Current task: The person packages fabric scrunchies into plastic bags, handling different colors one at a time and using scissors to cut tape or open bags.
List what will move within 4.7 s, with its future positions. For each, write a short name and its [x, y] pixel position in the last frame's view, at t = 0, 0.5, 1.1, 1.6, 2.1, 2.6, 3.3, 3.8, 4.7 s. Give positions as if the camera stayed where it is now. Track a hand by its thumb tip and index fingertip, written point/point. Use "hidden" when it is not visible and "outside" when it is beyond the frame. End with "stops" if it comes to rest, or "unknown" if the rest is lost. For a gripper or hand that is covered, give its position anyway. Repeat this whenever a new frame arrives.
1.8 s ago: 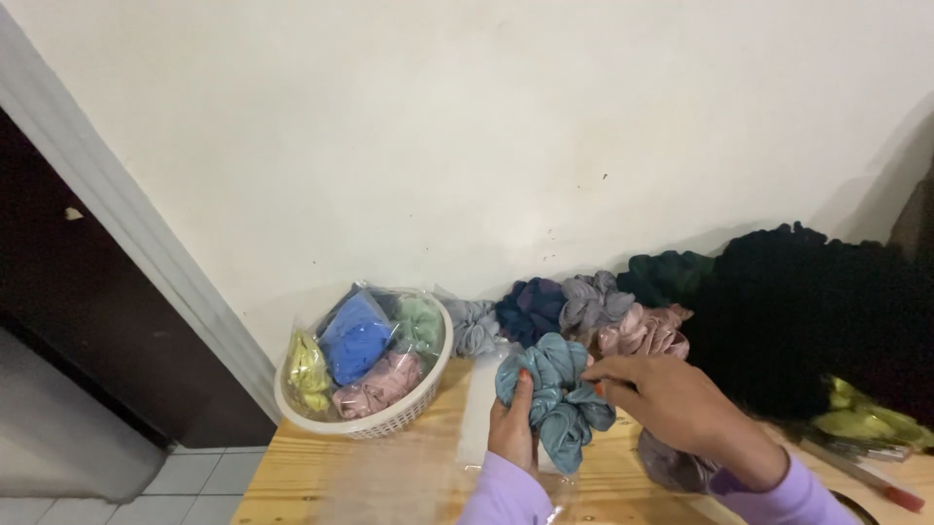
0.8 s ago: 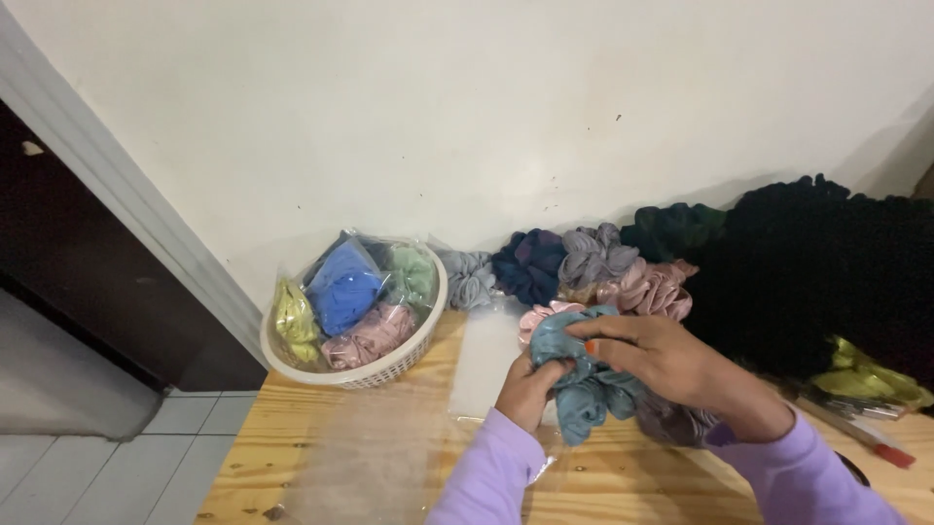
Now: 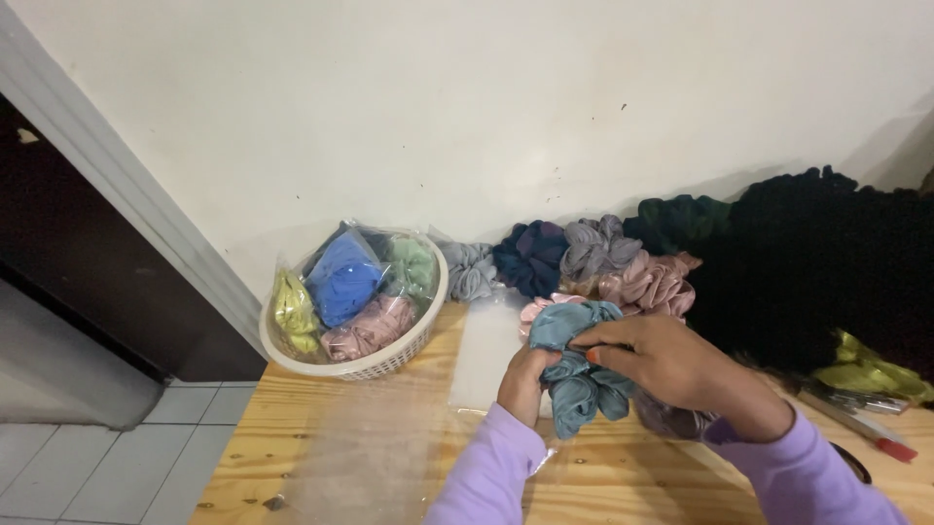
teal satin scrunchie: [579, 365] [567, 356] [577, 356] [582, 355] [579, 363] [593, 376] [567, 370] [566, 368] [568, 297]
black thread snips: hidden hidden hidden hidden hidden [612, 321] [602, 343] [595, 359] [602, 325]
left hand: [562, 352]/[564, 348] [548, 328]/[548, 312] [568, 348]/[561, 331] [571, 370]/[571, 320] [568, 369]/[564, 321] [570, 346]/[572, 335] [545, 320]/[548, 333] [544, 321]/[547, 328] [545, 270]/[543, 272]
right hand: [594, 348]/[569, 344] [601, 364]/[570, 352] [599, 358]/[574, 347] [605, 342]/[573, 334] [587, 384]/[576, 331] [606, 328]/[602, 337] [587, 345]/[564, 348] [570, 372]/[570, 355] [627, 285]/[601, 272]

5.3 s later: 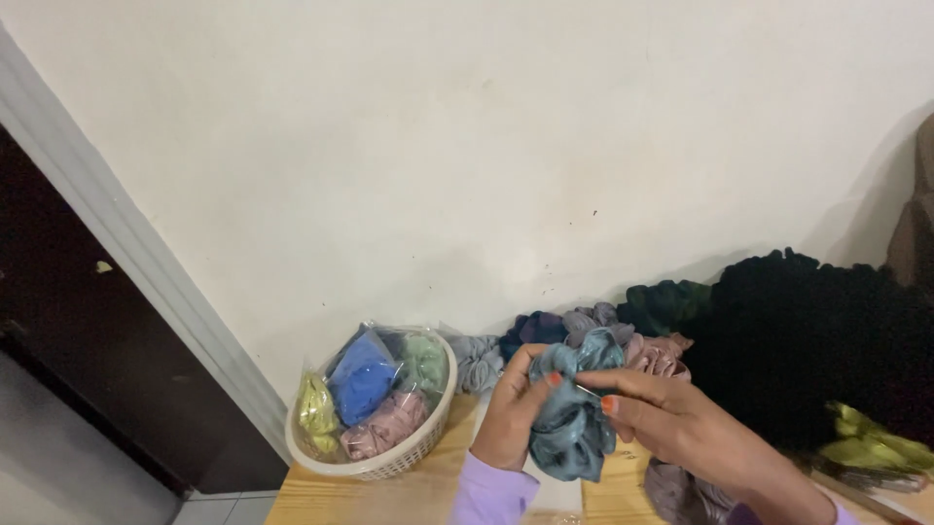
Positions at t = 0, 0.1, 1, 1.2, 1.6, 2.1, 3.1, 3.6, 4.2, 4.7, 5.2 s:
black thread snips: [594, 394] [597, 392] [605, 405] [606, 403] [610, 396] [611, 400] [628, 405] [622, 406] [619, 421] [632, 417] [619, 424]
left hand: [561, 370]/[561, 361] [573, 397]/[567, 356] [547, 378]/[551, 349] [565, 387]/[564, 352] [575, 376]/[577, 374] [543, 357]/[555, 351] [558, 381]/[571, 356] [553, 376]/[567, 349] [562, 380]/[581, 355] [557, 380]/[574, 357] [566, 384]/[580, 361]
right hand: [605, 394]/[571, 376] [612, 393]/[578, 373] [621, 409]/[588, 402] [622, 401]/[587, 387] [623, 396]/[590, 379] [623, 399]/[593, 394] [618, 414]/[589, 391] [616, 412]/[585, 390] [609, 428]/[583, 405] [619, 422]/[594, 402] [609, 428]/[590, 413]

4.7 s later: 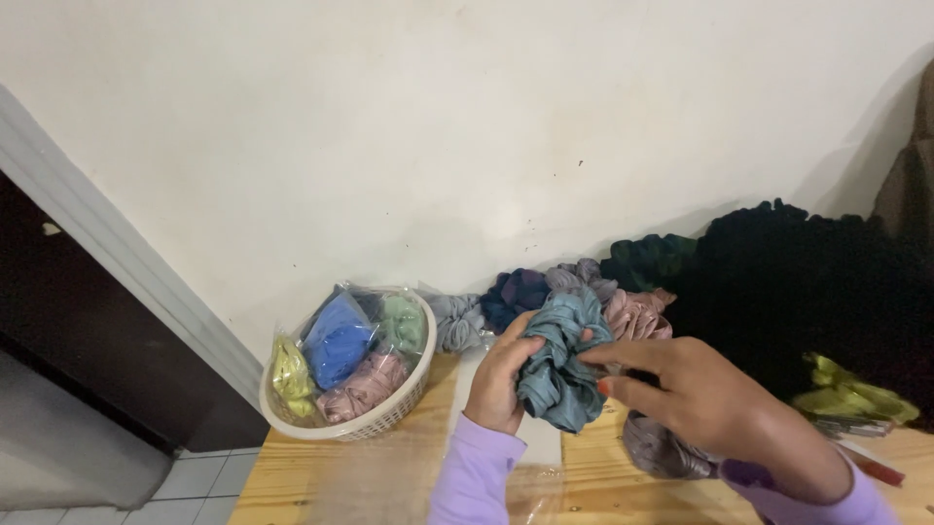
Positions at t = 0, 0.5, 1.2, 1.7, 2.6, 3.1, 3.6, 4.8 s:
teal satin scrunchie: [563, 359] [568, 361] [584, 347] [585, 347] [590, 394] [570, 374] [568, 378] [575, 370]
black thread snips: [616, 373] [603, 380] [621, 361] hidden hidden hidden [586, 355] [602, 363]
left hand: [540, 338]/[557, 313] [549, 342]/[564, 317] [575, 369]/[580, 310] [576, 348]/[557, 281] [592, 367]/[579, 357] [552, 325]/[540, 346] [558, 333]/[555, 334] [573, 342]/[572, 325]
right hand: [603, 379]/[577, 359] [592, 385]/[573, 370] [618, 369]/[597, 360] [597, 373]/[603, 368] [617, 345]/[601, 328] [610, 361]/[586, 338] [603, 358]/[572, 345] [606, 369]/[583, 357]

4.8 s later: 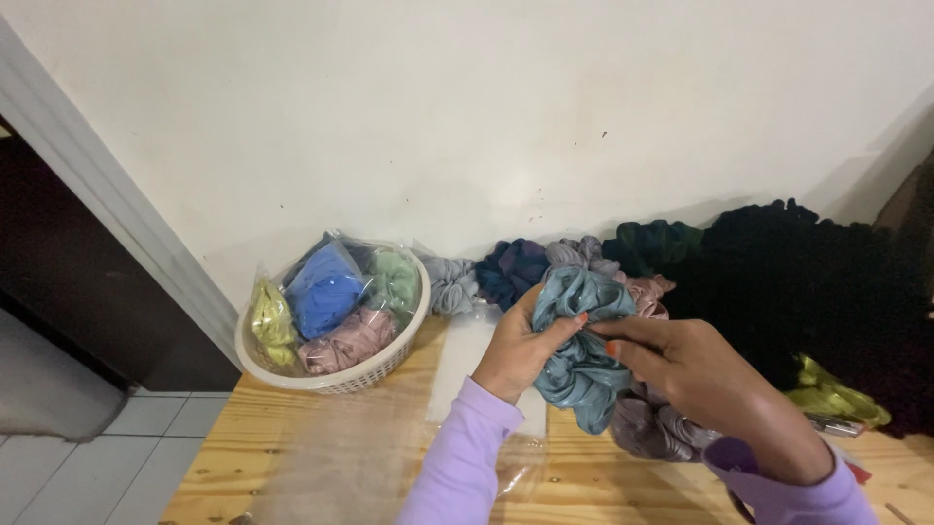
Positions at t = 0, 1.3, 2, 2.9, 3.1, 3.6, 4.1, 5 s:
teal satin scrunchie: [581, 344] [589, 335] [579, 331] [600, 359] [591, 345] [574, 330] [566, 322] [561, 316]
black thread snips: [610, 340] [647, 315] [627, 358] [654, 297] hidden hidden hidden hidden
left hand: [582, 316]/[582, 298] [572, 310]/[566, 312] [571, 309]/[565, 313] [593, 367]/[597, 287] [592, 330]/[588, 300] [573, 305]/[558, 301] [563, 298]/[552, 281] [535, 290]/[532, 275]
right hand: [615, 346]/[590, 332] [621, 326]/[616, 292] [601, 371]/[586, 344] [631, 315]/[612, 319] [635, 298]/[620, 280] [623, 324]/[594, 310] [599, 361]/[568, 339] [636, 327]/[611, 312]

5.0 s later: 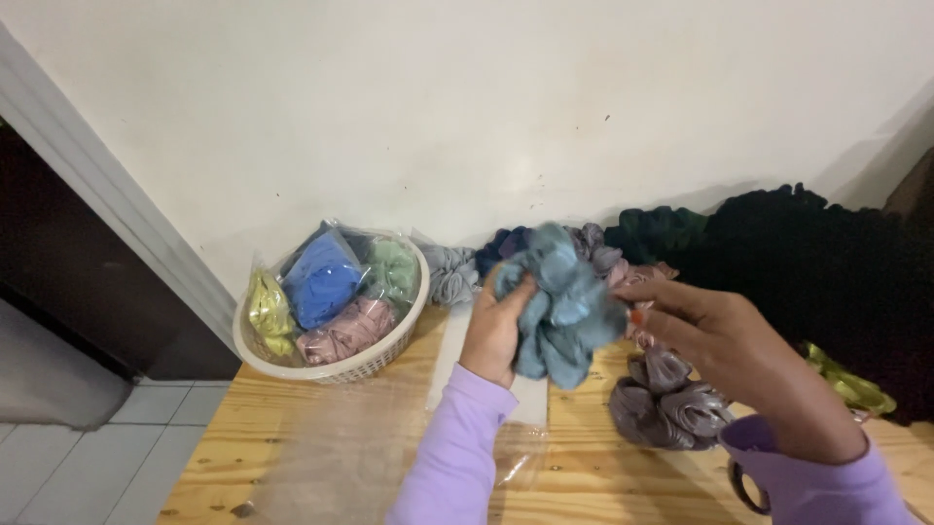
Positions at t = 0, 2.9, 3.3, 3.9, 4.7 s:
teal satin scrunchie: [562, 303] hidden [710, 323] [646, 443] [647, 308]
clear plastic bag: [341, 449] [337, 487] [345, 502] [480, 482] [558, 280]
left hand: [536, 277]/[532, 262] [375, 517]/[381, 473] [320, 504]/[333, 460] [490, 390]/[512, 411] [529, 374]/[536, 324]

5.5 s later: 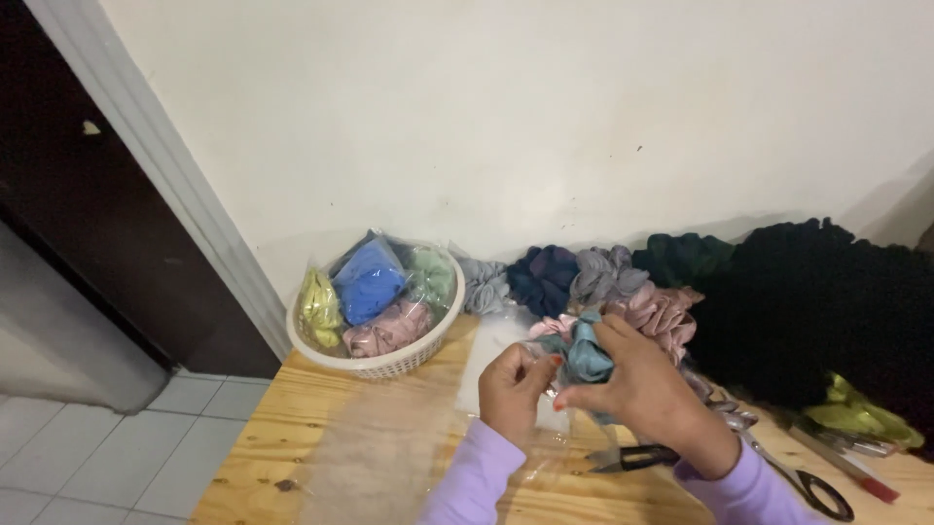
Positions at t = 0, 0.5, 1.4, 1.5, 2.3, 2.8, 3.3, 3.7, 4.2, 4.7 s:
teal satin scrunchie: [587, 357] [626, 366] [645, 317] [641, 320] [610, 352] [642, 357] [618, 355] [621, 369] [604, 354] [568, 308]
clear plastic bag: [552, 382] [564, 366] [630, 339] [632, 338] [633, 347] [691, 366] [645, 352] [650, 363] [621, 345] [588, 300]
left hand: [558, 356]/[529, 385] [538, 384]/[571, 363] [599, 345]/[635, 300] [601, 345]/[636, 297] [704, 427]/[754, 375] [617, 365]/[565, 263] [595, 363]/[588, 332] [591, 377]/[589, 340] [598, 359]/[580, 320] [558, 309]/[553, 295]
right hand: [553, 398]/[587, 361] [608, 352]/[606, 332] [643, 354]/[642, 303] [638, 359]/[628, 313] [599, 363]/[584, 315] [641, 380]/[617, 338] [638, 376]/[620, 322] [608, 360]/[605, 328] [665, 356]/[639, 322] [707, 281]/[710, 244]

